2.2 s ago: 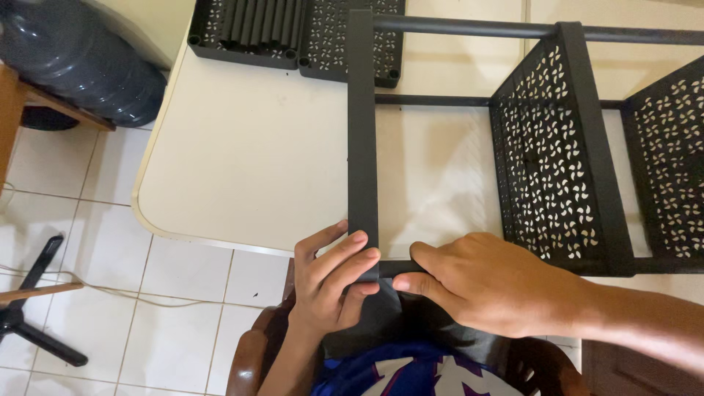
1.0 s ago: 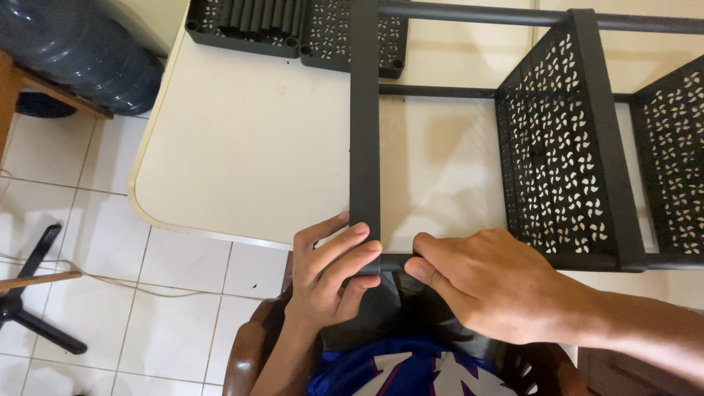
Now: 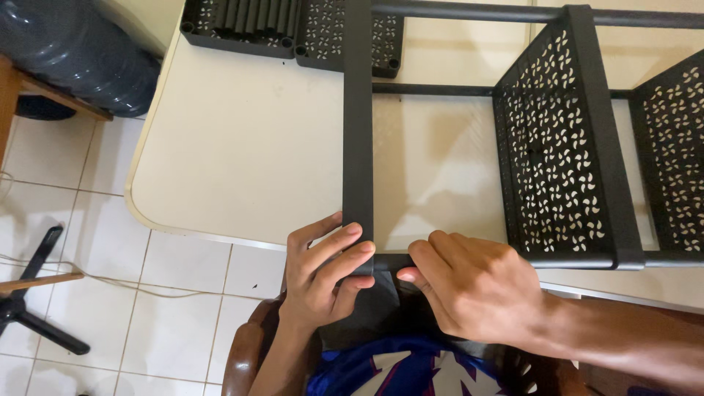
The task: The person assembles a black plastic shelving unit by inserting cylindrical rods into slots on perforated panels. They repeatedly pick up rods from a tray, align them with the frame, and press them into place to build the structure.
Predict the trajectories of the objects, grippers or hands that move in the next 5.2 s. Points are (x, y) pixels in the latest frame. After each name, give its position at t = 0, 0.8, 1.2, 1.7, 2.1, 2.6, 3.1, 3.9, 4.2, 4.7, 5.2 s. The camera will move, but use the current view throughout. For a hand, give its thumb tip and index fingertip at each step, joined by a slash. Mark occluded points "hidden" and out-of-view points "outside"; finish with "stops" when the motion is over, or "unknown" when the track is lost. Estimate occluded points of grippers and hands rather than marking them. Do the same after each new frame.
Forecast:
black plastic shelving unit: (549, 139) (546, 137) (544, 135) (546, 138) (548, 137) (548, 136) (547, 135) (574, 144) (574, 138) (568, 135) (562, 138)
black cylindrical rod: (493, 261) (494, 259) (492, 257) (493, 258) (495, 258) (495, 257) (489, 256) (473, 255) (452, 259) stops
left hand: (376, 273)/(369, 246) (379, 272)/(371, 244) (379, 271)/(371, 245) (376, 270)/(368, 244) (377, 269)/(367, 243) (377, 269)/(365, 240) (377, 253)/(369, 221) (458, 282)/(464, 254) (507, 274)/(527, 243) (547, 260)/(518, 233) (546, 266)/(512, 256)
right hand: (407, 274)/(427, 266) (408, 266)/(426, 265) (407, 263)/(424, 266) (411, 264)/(423, 264) (410, 261)/(428, 265) (423, 260)/(433, 263) (412, 270)/(430, 269) (495, 286)/(501, 243) (553, 268)/(575, 229) (552, 261)/(602, 218) (550, 260)/(593, 221)

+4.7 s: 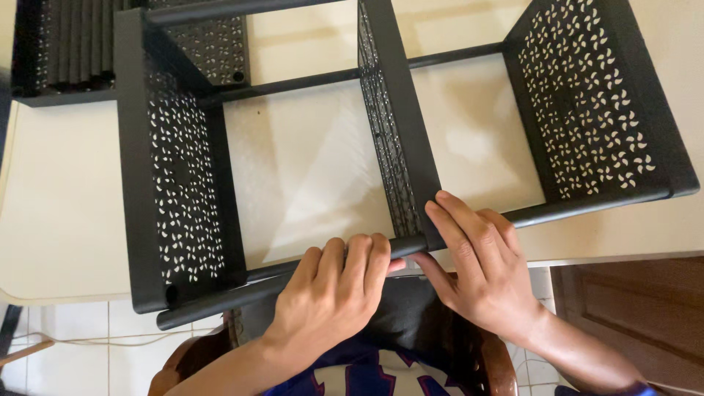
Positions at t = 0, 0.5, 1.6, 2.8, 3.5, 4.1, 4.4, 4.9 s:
left hand: (397, 259)/(365, 239) (392, 268)/(362, 263) (381, 270)/(367, 245) (354, 281)/(367, 241) (353, 276)/(368, 239) (364, 280)/(362, 250) (367, 280)/(357, 261) (351, 268)/(356, 241)

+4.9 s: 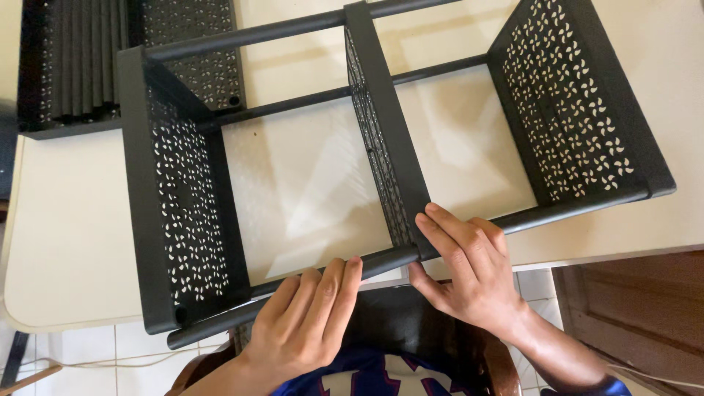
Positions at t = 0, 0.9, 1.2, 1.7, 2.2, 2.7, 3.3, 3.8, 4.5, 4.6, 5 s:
black plastic shelving unit: (387, 139) (387, 137) (387, 136) (386, 137) (386, 136) (386, 136) (390, 135) (384, 132) (336, 149) stops
black cylindrical rod: (295, 296) (294, 296) (293, 297) (294, 296) (297, 295) (296, 295) (297, 292) (304, 291) (288, 277) (283, 271) (262, 262)
left hand: (345, 277)/(347, 250) (363, 297)/(351, 250) (340, 289)/(347, 264) (355, 287)/(341, 256) (359, 293)/(345, 252) (341, 288)/(345, 253) (349, 288)/(337, 251) (335, 286)/(317, 260) (301, 295)/(297, 268) (300, 295)/(298, 267) (290, 295)/(296, 263)
right hand: (413, 260)/(428, 220) (414, 257)/(427, 219) (415, 256)/(428, 218) (414, 256)/(428, 218) (415, 253)/(428, 216) (417, 253)/(428, 216) (421, 252)/(429, 209) (387, 259)/(387, 225) (296, 263)/(281, 225) (280, 258)/(262, 220) (224, 231)/(203, 188)

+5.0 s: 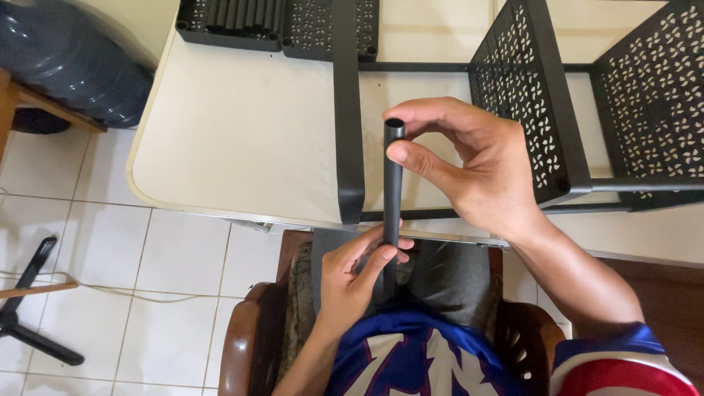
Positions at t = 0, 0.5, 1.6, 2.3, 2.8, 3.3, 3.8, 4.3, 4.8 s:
black cylindrical rod: (392, 204) (394, 203) (388, 227) (389, 219) (372, 207) (389, 204) (395, 205) (367, 211) (316, 173)
left hand: (392, 247)/(397, 222) (387, 249)/(392, 226) (327, 252)/(318, 230) (296, 224)/(272, 194) (301, 170)/(265, 132) (386, 145)/(359, 90) (414, 141)/(393, 92) (389, 236)/(372, 166) (339, 190)/(318, 121)
right hand: (396, 158)/(392, 117) (409, 153)/(408, 112) (501, 210)/(503, 186) (505, 231)/(508, 206) (454, 259)/(454, 239) (406, 286)/(408, 273) (391, 293)/(395, 280) (392, 299)/(397, 282) (408, 261)/(399, 219)

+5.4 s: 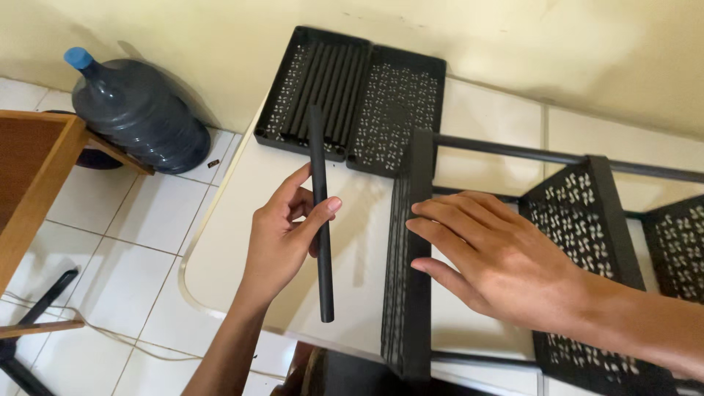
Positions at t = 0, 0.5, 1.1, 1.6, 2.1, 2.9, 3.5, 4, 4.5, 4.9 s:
black plastic shelving unit: (577, 270) (577, 270) (577, 270) (577, 270) (577, 270) (577, 270) (577, 270) (577, 270) (556, 269) (571, 260)
black cylindrical rod: (321, 215) (301, 130) (306, 117) (307, 115) (303, 105) (294, 82) stops
left hand: (336, 204)/(320, 164) (305, 109)/(300, 87) (306, 112)/(295, 98) (303, 112)/(296, 101) (291, 115)/(297, 94) (367, 92)/(368, 79) (444, 194)/(438, 173) (432, 234)/(431, 210) (408, 226)/(410, 190) (407, 240)/(420, 214)
right hand: (418, 267)/(420, 223) (361, 162)/(363, 135) (340, 158)/(341, 142) (336, 163)/(340, 148) (338, 170)/(339, 154) (414, 152)/(413, 129) (496, 212)/(493, 163) (530, 262)/(539, 218) (563, 261)/(587, 220) (576, 265)/(602, 224)

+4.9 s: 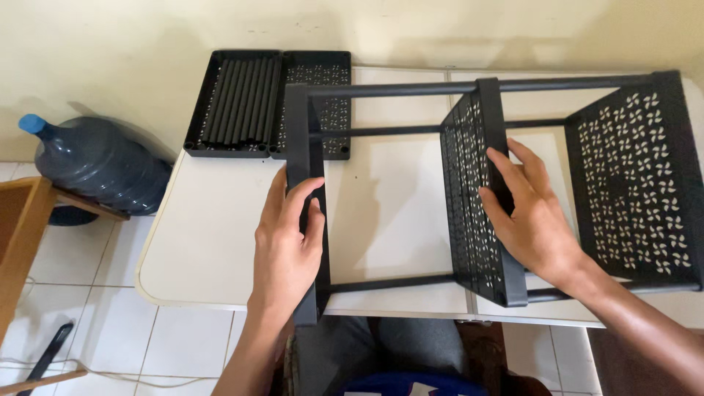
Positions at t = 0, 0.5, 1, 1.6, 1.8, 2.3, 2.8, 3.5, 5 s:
black plastic shelving unit: (484, 192) (476, 172) (482, 175) (495, 188) (494, 190) (486, 199) (479, 195) (476, 194) (481, 189)
left hand: (316, 203)/(316, 176) (295, 217)/(295, 204) (292, 250)/(266, 238) (287, 246)/(243, 241) (303, 259)/(263, 250) (434, 248)/(443, 223) (472, 253)/(457, 223) (484, 269)/(439, 255) (487, 266)/(452, 242)
right hand: (482, 195)/(494, 152) (471, 199)/(491, 161) (483, 212)/(509, 182) (508, 213)/(545, 187) (507, 222)/(550, 202) (496, 251)/(552, 230) (493, 246)/(556, 219) (494, 248)/(551, 227) (507, 244)/(563, 221)

